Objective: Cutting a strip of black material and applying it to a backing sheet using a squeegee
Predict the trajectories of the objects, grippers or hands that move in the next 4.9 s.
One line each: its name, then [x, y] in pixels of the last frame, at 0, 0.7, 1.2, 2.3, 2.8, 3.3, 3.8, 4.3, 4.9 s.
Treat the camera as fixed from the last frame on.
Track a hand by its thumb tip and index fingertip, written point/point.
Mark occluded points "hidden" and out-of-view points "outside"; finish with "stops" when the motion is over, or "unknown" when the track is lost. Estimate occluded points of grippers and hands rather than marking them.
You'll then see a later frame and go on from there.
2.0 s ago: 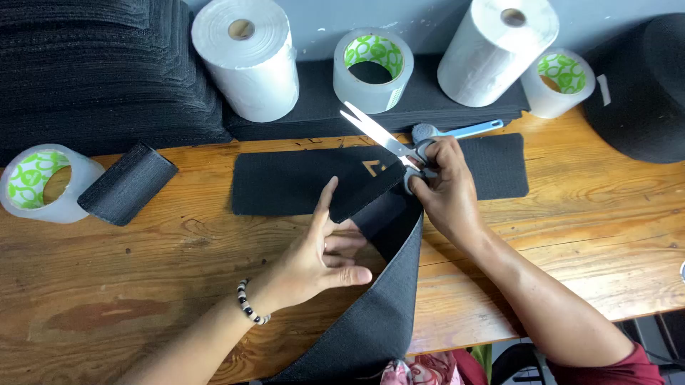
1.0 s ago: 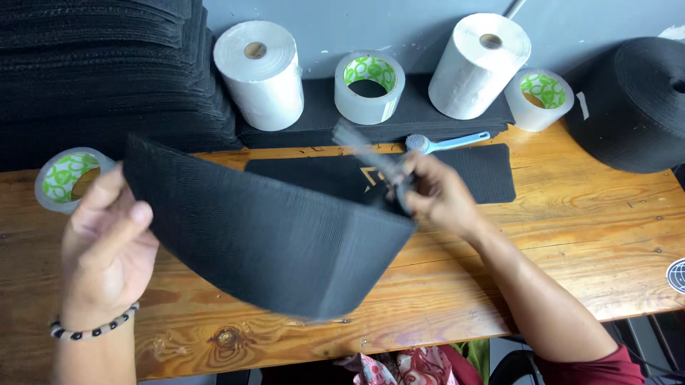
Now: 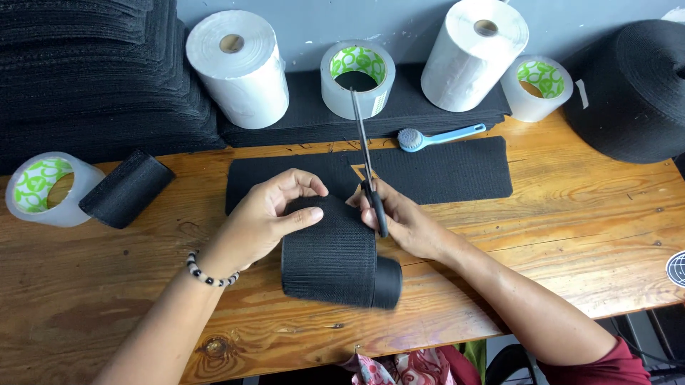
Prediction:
black-handled scissors: [369, 180] [358, 199] [362, 192] [351, 201] [357, 198] [360, 210] stops
plain black fabric strip: [332, 260] [351, 278] [338, 270] [331, 270] [320, 259] [312, 254] stops
left hand: [320, 211]/[324, 188] [347, 228]/[345, 224] [328, 212]/[329, 190] [332, 222]/[336, 204] [313, 207]/[318, 193] [305, 206]/[308, 191] stops
right hand: [360, 210]/[361, 212] [359, 215]/[374, 199] [357, 216]/[375, 200] [360, 221]/[370, 211] [353, 230]/[365, 222] [360, 250]/[385, 225] stops

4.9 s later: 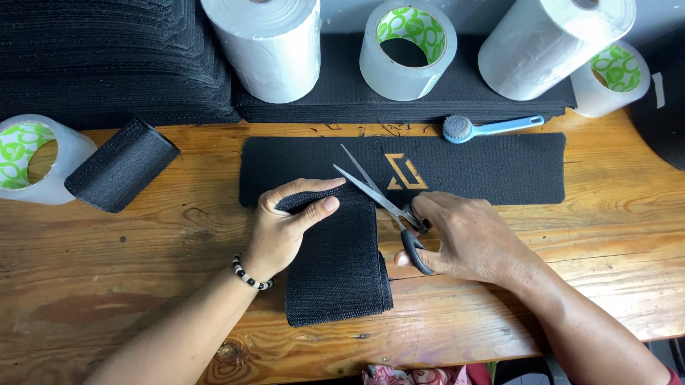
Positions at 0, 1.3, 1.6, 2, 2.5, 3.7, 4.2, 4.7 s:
black-handled scissors: [392, 209] [388, 206] [388, 205] [389, 206] [388, 204] [398, 206] [400, 176] [384, 186]
plain black fabric strip: [336, 261] [335, 261] [335, 261] [335, 262] [336, 263] [335, 261] [345, 271] [381, 271]
left hand: [336, 200]/[339, 182] [337, 203]/[339, 184] [336, 202]/[339, 183] [337, 203]/[339, 183] [342, 207]/[345, 186] [340, 206]/[342, 184] [357, 214]/[362, 189] [310, 215]/[369, 175]
right hand: [392, 257]/[421, 231] [390, 255]/[421, 233] [389, 256]/[421, 232] [389, 258]/[420, 231] [391, 248]/[420, 228] [406, 251]/[429, 222] [394, 214]/[398, 209] [380, 211]/[392, 204]

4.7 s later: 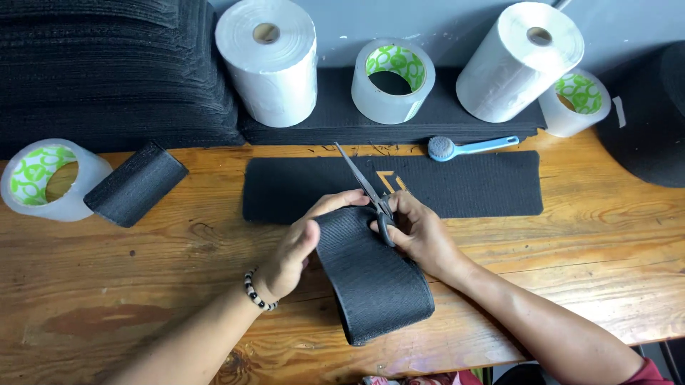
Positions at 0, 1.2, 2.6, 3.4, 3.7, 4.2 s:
black-handled scissors: [377, 201] [383, 206] [371, 237] stops
plain black fabric strip: [375, 278] [336, 313] [319, 300] stops
left hand: [310, 221]/[361, 189] [352, 229]/[353, 225] [327, 210]/[332, 212] stops
right hand: [374, 225]/[385, 218] [371, 236]/[378, 232] [378, 287]/[402, 258] stops

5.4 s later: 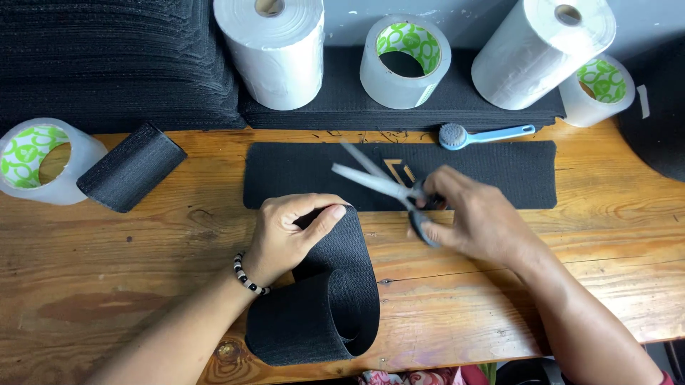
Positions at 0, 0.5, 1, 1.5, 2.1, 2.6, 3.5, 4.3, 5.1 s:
black-handled scissors: [400, 192] [384, 222] [383, 222] [382, 222] [385, 220] [421, 163] [430, 164] stops
plain black fabric strip: [321, 296] [321, 301] [320, 302] [321, 301] [322, 295] [322, 293] [336, 288] [447, 161] [420, 146]
left hand: [340, 204]/[348, 202] [336, 211]/[345, 208] [336, 213]/[346, 208] [337, 212]/[347, 207] [333, 205]/[345, 204] [334, 201]/[344, 199] [345, 214]/[354, 203] [350, 230]/[372, 201] [273, 150]/[272, 147]
right hand: [414, 230]/[421, 198] [403, 253]/[417, 223] [400, 255]/[417, 227] [401, 256]/[413, 228] [402, 247]/[416, 232] [441, 185]/[450, 170] [387, 320]/[368, 271] [487, 182]/[505, 162] [519, 170]/[531, 176]

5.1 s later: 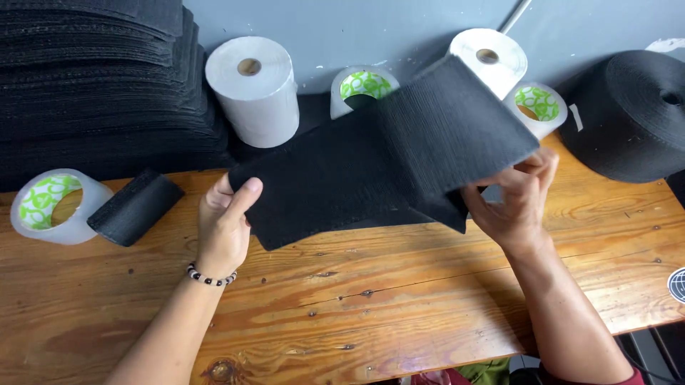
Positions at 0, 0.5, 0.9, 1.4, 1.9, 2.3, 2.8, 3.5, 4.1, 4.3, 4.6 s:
plain black fabric strip: [380, 166] [325, 184] [310, 231] [318, 267] [318, 266] [316, 258] [329, 271] [350, 239] [348, 246] [342, 260] [342, 255]
black strip with cut-out logo: [375, 219] [375, 219] [375, 219] [375, 219] [375, 219] [375, 219] [375, 219] [375, 219] [363, 203] [359, 214] [358, 212]
left hand: [257, 178]/[255, 176] [201, 214]/[201, 224] [183, 263]/[183, 235] [208, 251]/[190, 266] [188, 254]/[167, 269] [172, 248]/[159, 244] [193, 264]/[190, 217] [343, 232]/[335, 191] [312, 240]/[311, 203] [308, 255]/[308, 217] [317, 262]/[309, 216]
right hand: [467, 180]/[475, 183] [428, 208]/[432, 173] [418, 243]/[413, 197] [431, 288]/[416, 273] [439, 273]/[450, 225] [471, 254]/[479, 252] [453, 253]/[460, 253] [465, 220]/[473, 216] [455, 230]/[461, 220] [455, 243]/[459, 236] [454, 235]/[459, 226]

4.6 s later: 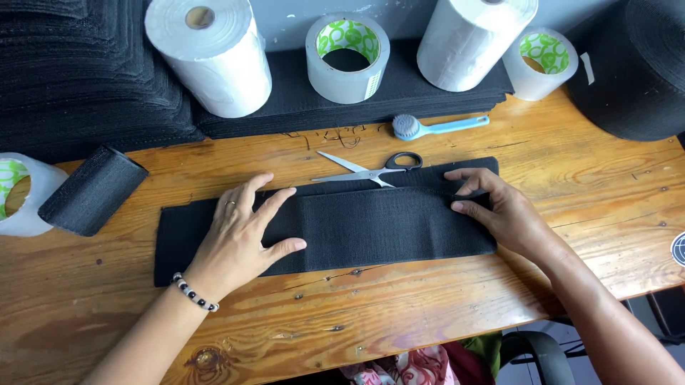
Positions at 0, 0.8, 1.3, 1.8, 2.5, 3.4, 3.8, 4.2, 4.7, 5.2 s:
black-handled scissors: [370, 174] [365, 166] [462, 146] [497, 143] [524, 115] [493, 126] stops
plain black fabric strip: [330, 232] [321, 228] [316, 232] [315, 231] [306, 228] [314, 226] [314, 229] [308, 210] [307, 184] [325, 181]
black strip with cut-out logo: [342, 187] [340, 183] [348, 182] [350, 184] [349, 181] [353, 178] [343, 265] [426, 154] [421, 150] [420, 143]
left hand: [302, 242]/[291, 192] [308, 240]/[307, 193] [302, 244]/[308, 194] [301, 243]/[304, 191] [290, 241]/[293, 189] [291, 244]/[281, 193] [288, 247]/[275, 199] [262, 225]/[244, 193] [199, 196]/[170, 190] [197, 206]/[174, 200]
right hand: [450, 205]/[456, 195] [403, 168]/[410, 154] [491, 151]/[504, 151] [450, 212]/[432, 200] [473, 147]/[475, 145] [443, 195]/[445, 177] [444, 193]/[447, 178] [460, 163]/[465, 160] [485, 162]/[502, 153] [496, 149]/[517, 145]

